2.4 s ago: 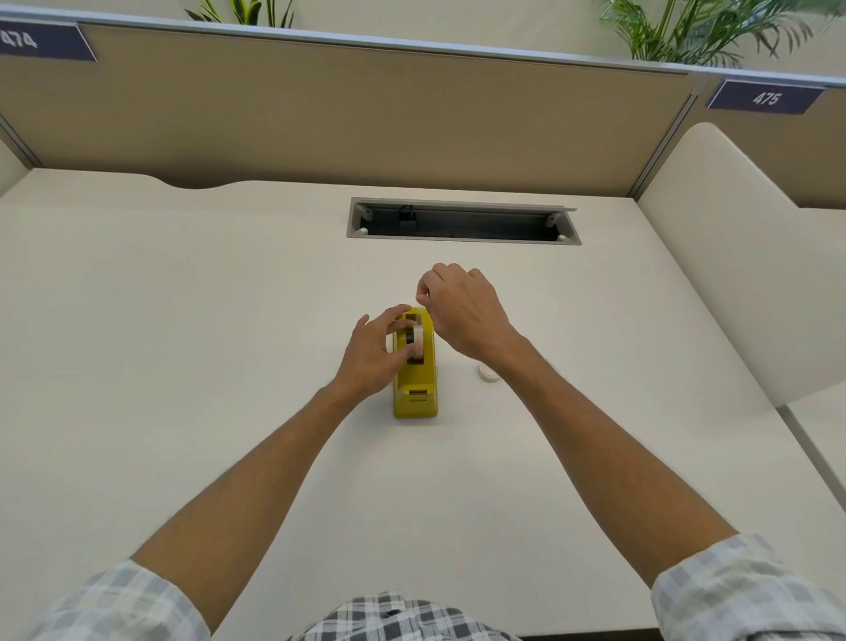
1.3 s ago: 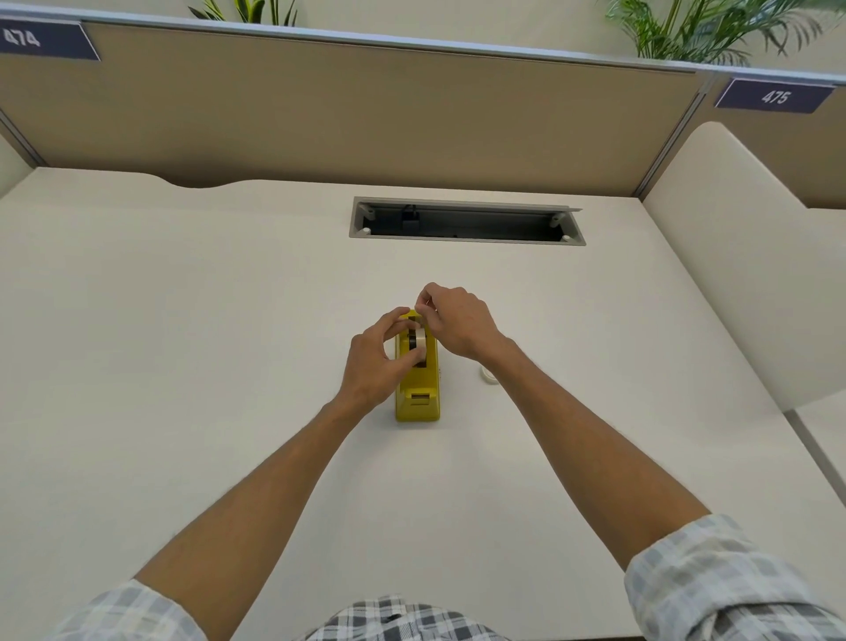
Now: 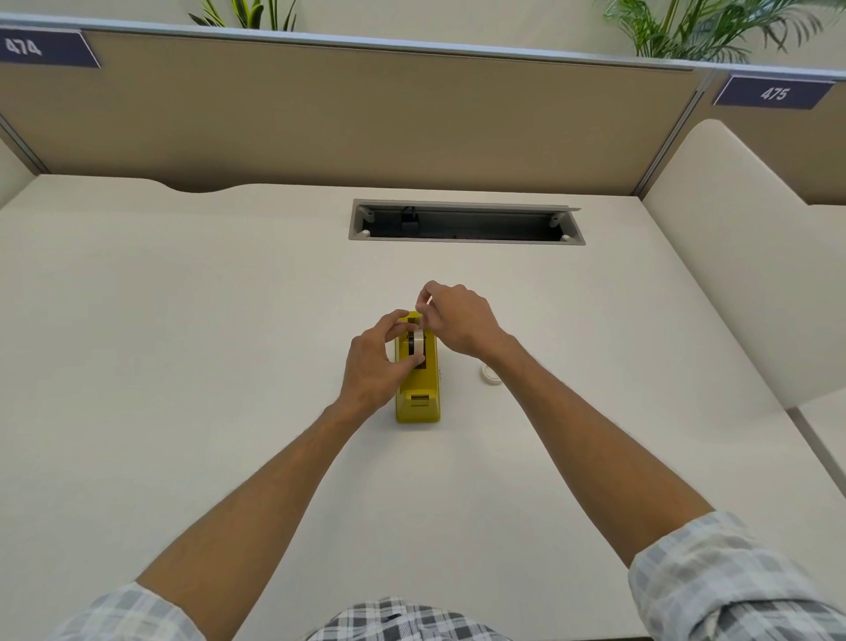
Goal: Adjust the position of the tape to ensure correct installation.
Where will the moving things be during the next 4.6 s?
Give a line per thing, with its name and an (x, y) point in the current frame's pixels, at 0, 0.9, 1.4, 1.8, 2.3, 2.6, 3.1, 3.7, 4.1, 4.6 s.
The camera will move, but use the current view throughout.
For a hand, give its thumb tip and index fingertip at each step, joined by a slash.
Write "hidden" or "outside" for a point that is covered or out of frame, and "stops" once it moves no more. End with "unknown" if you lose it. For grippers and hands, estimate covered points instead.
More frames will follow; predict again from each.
right hand: (422, 303)/(422, 301) (422, 310)/(424, 309) (423, 310)/(425, 309) (424, 310)/(426, 309) (423, 316)/(424, 315) (422, 319)/(424, 319) (422, 325)/(421, 328) (425, 331)/(420, 332) (425, 335)/(418, 333) (426, 343)/(421, 340)

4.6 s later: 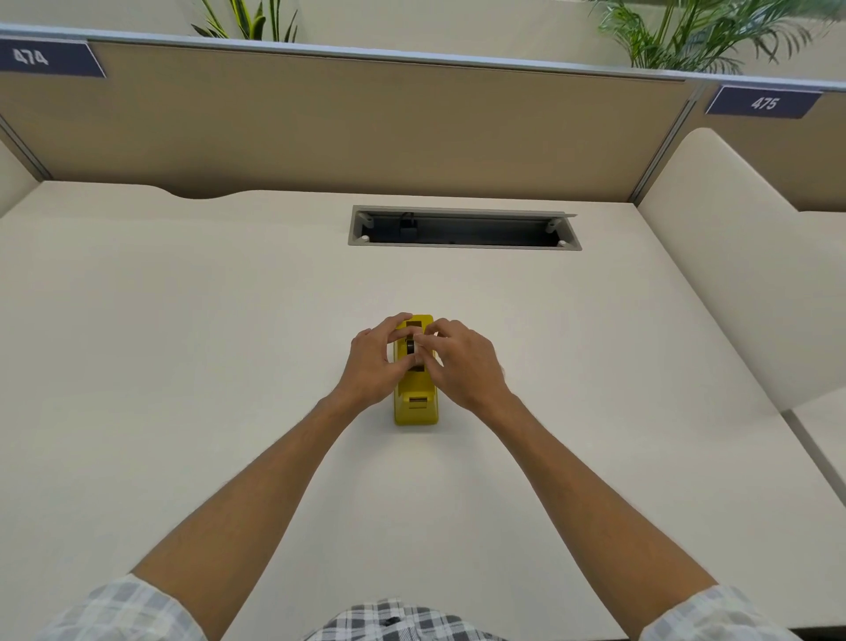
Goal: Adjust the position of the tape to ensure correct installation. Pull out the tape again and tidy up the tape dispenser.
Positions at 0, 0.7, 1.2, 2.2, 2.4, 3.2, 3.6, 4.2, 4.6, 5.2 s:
tape roll with black core: (416, 348) (418, 347) (418, 345) (419, 331) (424, 340) (430, 369) (426, 361) (423, 337) stops
left hand: (423, 349)/(408, 312) (418, 356)/(411, 314) (409, 364)/(398, 319) (421, 347)/(423, 316) (413, 357)/(425, 326) (421, 374)/(436, 360) (416, 363)/(428, 351) (376, 382)/(372, 368) (377, 404)/(368, 378) (376, 403)/(369, 377)
right hand: (424, 346)/(420, 342) (417, 362)/(417, 322) (414, 353)/(418, 330) (405, 341)/(426, 323) (409, 348)/(431, 323) (436, 375)/(438, 368) (426, 369)/(433, 361) (418, 344)/(429, 347) (410, 341)/(422, 352) (409, 341)/(424, 361)

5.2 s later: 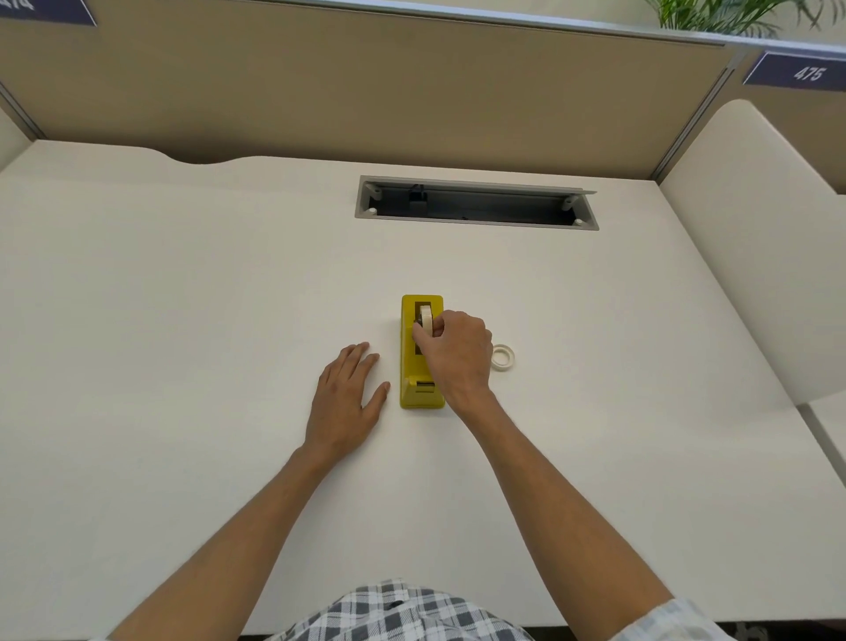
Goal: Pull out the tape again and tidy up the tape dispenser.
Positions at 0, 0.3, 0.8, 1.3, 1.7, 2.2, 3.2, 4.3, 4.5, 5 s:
left hand: (382, 383)/(375, 357) (381, 382)/(374, 356) (382, 383)/(374, 358) (382, 382)/(375, 357) (380, 374)/(375, 348) (424, 332)/(422, 305) (425, 332)/(428, 312) (428, 338)/(428, 318) stops
right hand: (418, 322)/(432, 342) (418, 323)/(434, 337) (422, 323)/(427, 323) (414, 331)/(427, 324) (423, 343)/(427, 329) (439, 355)/(429, 332) (435, 337)/(429, 320) (435, 335)/(433, 337) stops

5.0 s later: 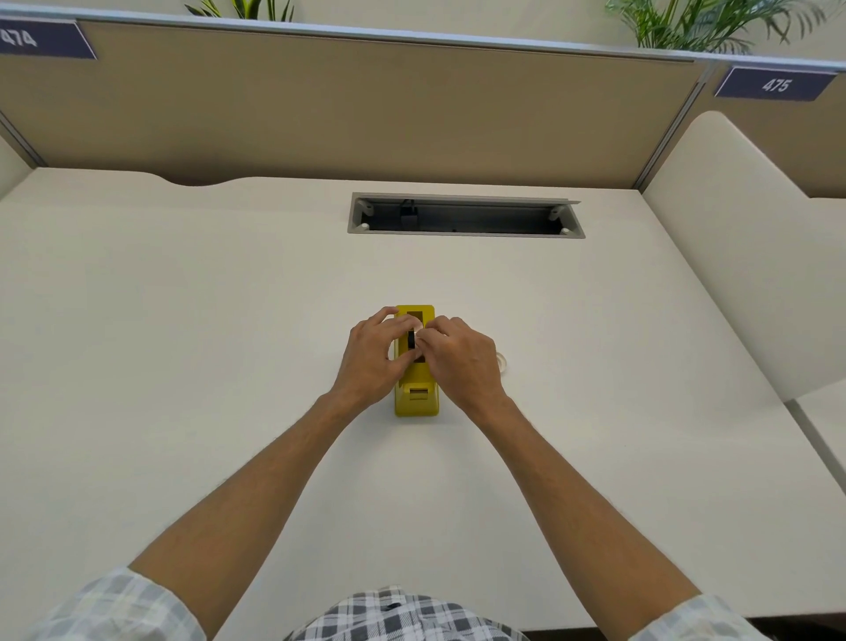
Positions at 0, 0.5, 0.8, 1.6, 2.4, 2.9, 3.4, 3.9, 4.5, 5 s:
left hand: (421, 346)/(422, 328) (413, 350)/(411, 317) (398, 355)/(407, 320) (400, 354)/(405, 318) (401, 353)/(405, 318) (402, 355)/(405, 320) (411, 373)/(408, 378) (418, 368)/(419, 372) (416, 365)/(420, 372) (411, 384)/(414, 381)
right hand: (428, 343)/(428, 346) (424, 343)/(424, 346) (422, 353)/(425, 354) (426, 380)/(426, 385) (425, 408)/(430, 406) (431, 417)/(428, 414) (424, 412)/(428, 405) (423, 424)/(425, 409) (419, 406)/(439, 390) (422, 400)/(425, 378)

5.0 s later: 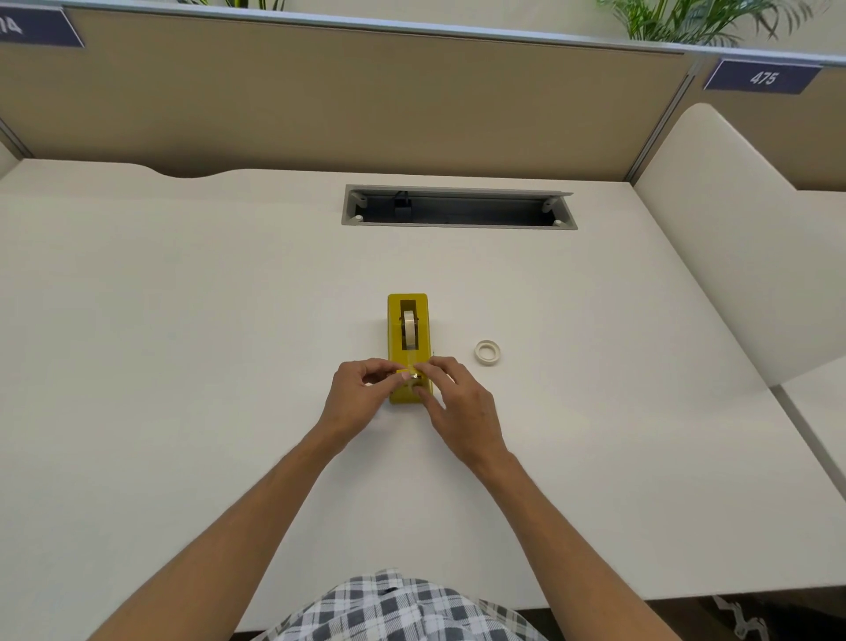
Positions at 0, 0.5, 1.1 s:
left hand: (406, 371)/(409, 369) (408, 387)/(404, 371) (410, 389)/(400, 374)

